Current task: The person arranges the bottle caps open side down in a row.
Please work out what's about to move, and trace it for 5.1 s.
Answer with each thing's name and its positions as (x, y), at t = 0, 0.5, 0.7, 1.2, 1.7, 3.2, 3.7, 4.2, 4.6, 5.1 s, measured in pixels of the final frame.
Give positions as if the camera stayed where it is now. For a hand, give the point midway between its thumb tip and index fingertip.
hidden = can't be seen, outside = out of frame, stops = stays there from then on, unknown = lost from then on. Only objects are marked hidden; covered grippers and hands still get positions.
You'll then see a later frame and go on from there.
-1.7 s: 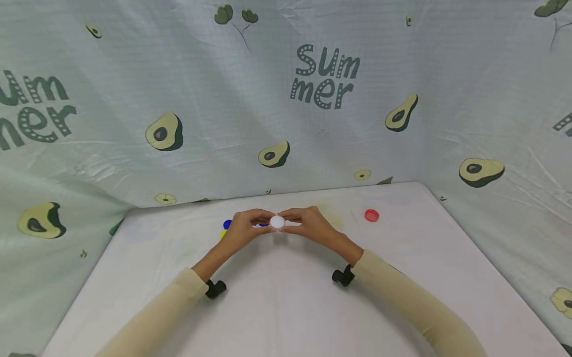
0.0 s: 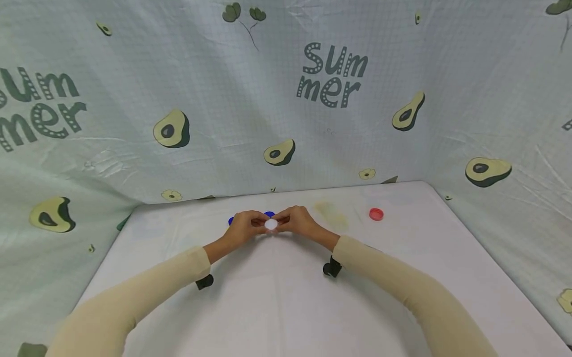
left hand: (265, 226) (264, 227) (266, 228) (264, 229) (264, 224) (351, 209) (364, 211) (368, 212) stops
right hand: (269, 225) (269, 226) (270, 227) (269, 229) (275, 228) (383, 211) (380, 215) (377, 215) stops

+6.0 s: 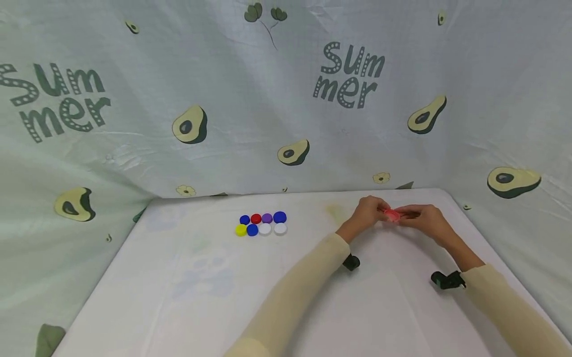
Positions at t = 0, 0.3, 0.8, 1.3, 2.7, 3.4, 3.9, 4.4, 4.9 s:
pink bottle cap: (392, 215) (387, 216) (373, 218) (357, 221) (295, 212) (274, 220) (259, 225) (245, 227) (238, 232)
left hand: (386, 215) (382, 215) (368, 218) (351, 220) (288, 209) (268, 222) (251, 228) (239, 230) (233, 234)
right hand: (392, 217) (387, 218) (374, 221) (357, 224) (297, 211) (274, 222) (258, 227) (245, 229) (239, 233)

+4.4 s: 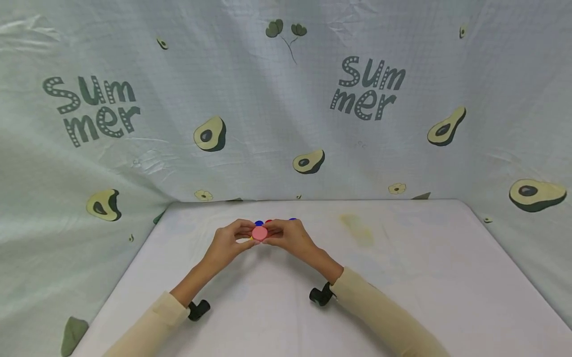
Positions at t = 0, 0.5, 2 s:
pink bottle cap: (259, 233) (253, 237) (251, 246)
left hand: (254, 235) (247, 239) (245, 245)
right hand: (259, 235) (253, 239) (252, 246)

